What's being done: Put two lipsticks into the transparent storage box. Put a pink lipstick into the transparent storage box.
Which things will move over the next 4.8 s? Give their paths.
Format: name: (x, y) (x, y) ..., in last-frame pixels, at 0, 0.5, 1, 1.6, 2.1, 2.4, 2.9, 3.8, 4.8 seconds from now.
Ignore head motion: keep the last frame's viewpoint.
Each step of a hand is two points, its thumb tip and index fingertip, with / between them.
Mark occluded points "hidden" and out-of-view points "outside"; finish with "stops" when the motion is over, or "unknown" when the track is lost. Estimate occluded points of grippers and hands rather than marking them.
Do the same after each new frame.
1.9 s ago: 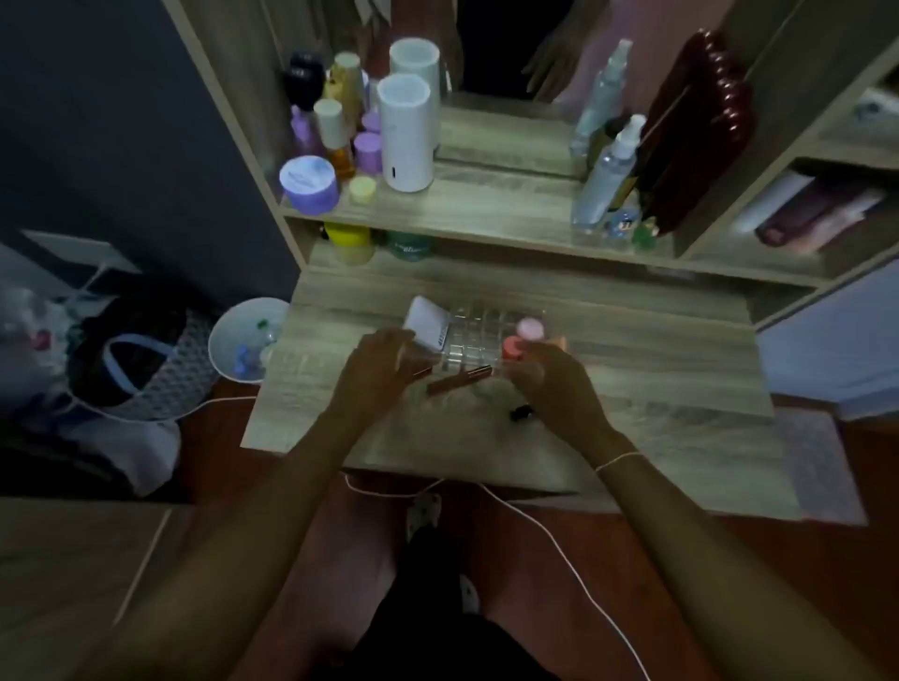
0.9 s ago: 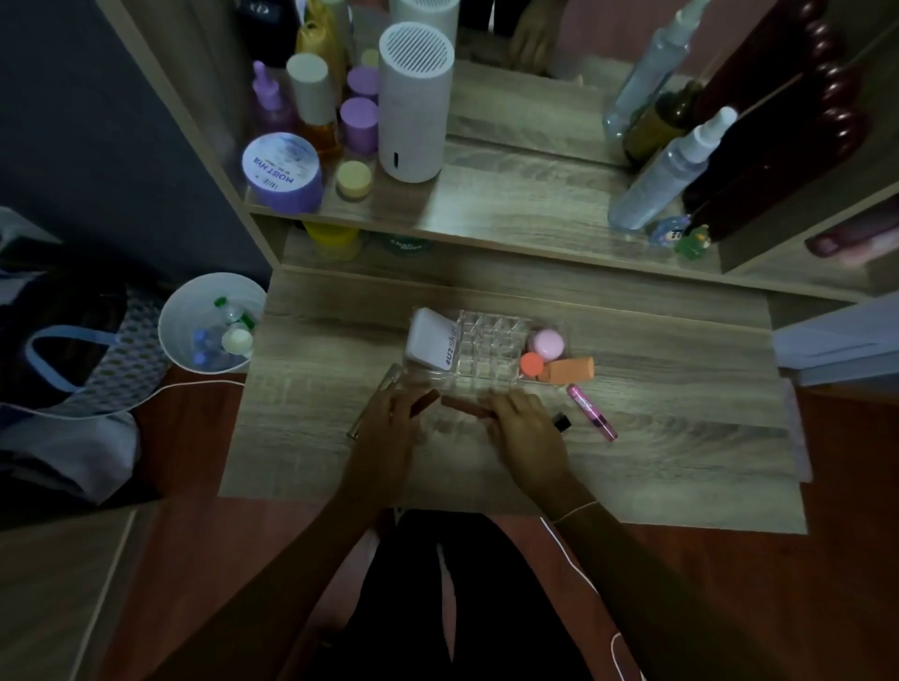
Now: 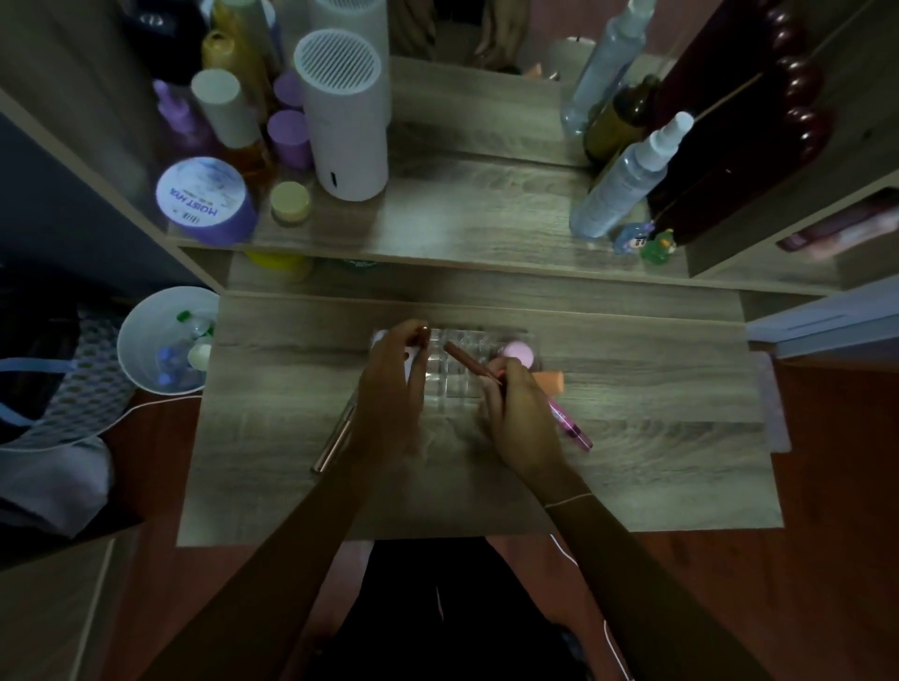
slim brown lipstick: (471, 361) (477, 344) (463, 334) (470, 332) (463, 337) stops
pink lipstick: (567, 424) (567, 424) (567, 424) (567, 424) (567, 424) (568, 423) (558, 419) (537, 340) (490, 339)
short black lipstick: (519, 452) (519, 452) (519, 452) (519, 452) (519, 452) (519, 452) (535, 441) (437, 378) (432, 363)
left hand: (425, 349)/(424, 330) (439, 335)/(439, 324) (434, 341)/(434, 319) (434, 353)/(428, 324) (501, 427)/(509, 398) (542, 455)/(547, 433) (544, 451)/(538, 423) (451, 387)/(448, 376) (431, 370)/(434, 351)
right hand: (488, 378)/(485, 374) (475, 352)/(476, 341) (460, 347)/(459, 326) (467, 348)/(467, 326) (563, 414)/(576, 404) (594, 442)/(613, 425) (561, 445)/(571, 424) (545, 360)/(548, 354) (485, 353)/(485, 341)

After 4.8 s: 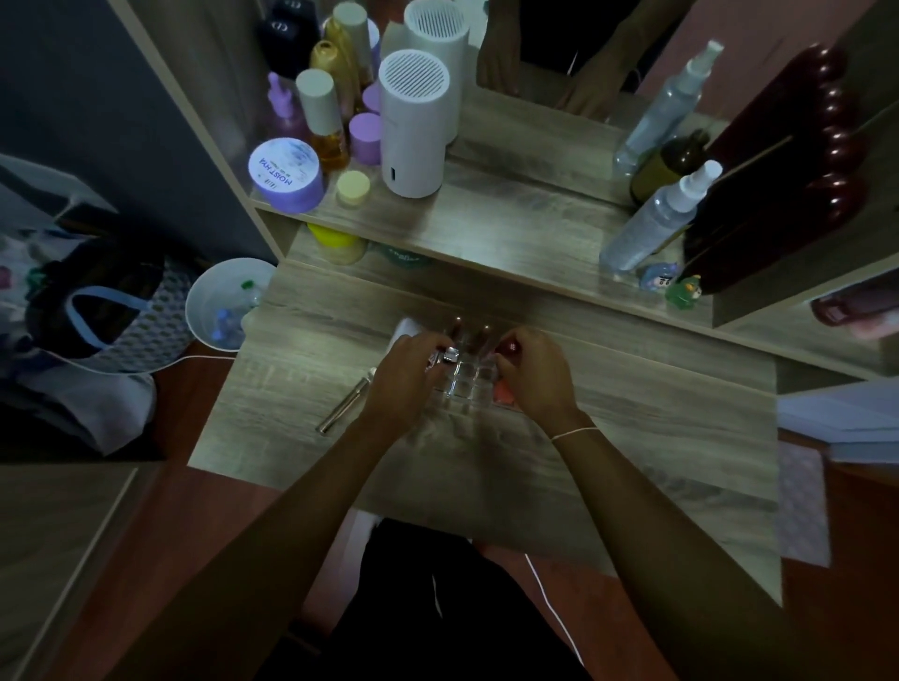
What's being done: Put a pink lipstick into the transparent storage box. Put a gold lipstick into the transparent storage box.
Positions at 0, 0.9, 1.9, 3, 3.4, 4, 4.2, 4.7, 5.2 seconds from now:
long gold lipstick: (346, 403) (346, 403) (344, 414) (498, 364) (486, 364) (479, 366) stops
left hand: (443, 362)/(449, 346) (437, 362)/(443, 343) (294, 410)/(294, 386) (407, 421)/(401, 372) (409, 420)/(401, 371) (400, 420)/(387, 366) (418, 417)/(415, 362) (440, 402)/(443, 355) (437, 398)/(445, 352)
right hand: (496, 359)/(500, 348) (497, 359)/(500, 345) (353, 412)/(346, 396) (481, 368)/(488, 362) (469, 368)/(477, 374) (466, 372)/(472, 371) (468, 373)/(473, 365) (469, 376)/(475, 360) (474, 378)/(478, 360)

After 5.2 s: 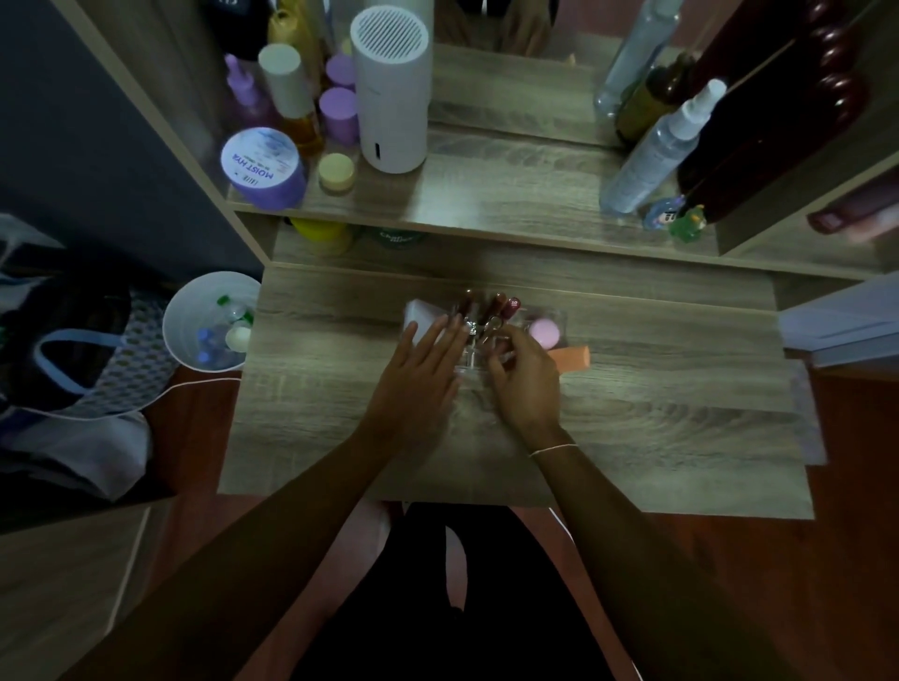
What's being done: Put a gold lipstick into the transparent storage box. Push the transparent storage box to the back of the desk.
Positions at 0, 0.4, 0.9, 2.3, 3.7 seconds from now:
transparent storage box: (486, 337) (486, 337) (484, 339) (599, 340) (698, 336)
left hand: (459, 376)/(459, 329) (423, 366)/(374, 322) (433, 397)/(395, 348) (556, 407)/(527, 354) (673, 397)/(629, 348)
right hand: (494, 349)/(494, 330) (533, 397)/(532, 395) (518, 394)/(551, 373) (635, 403)/(680, 382) (728, 396)/(767, 375)

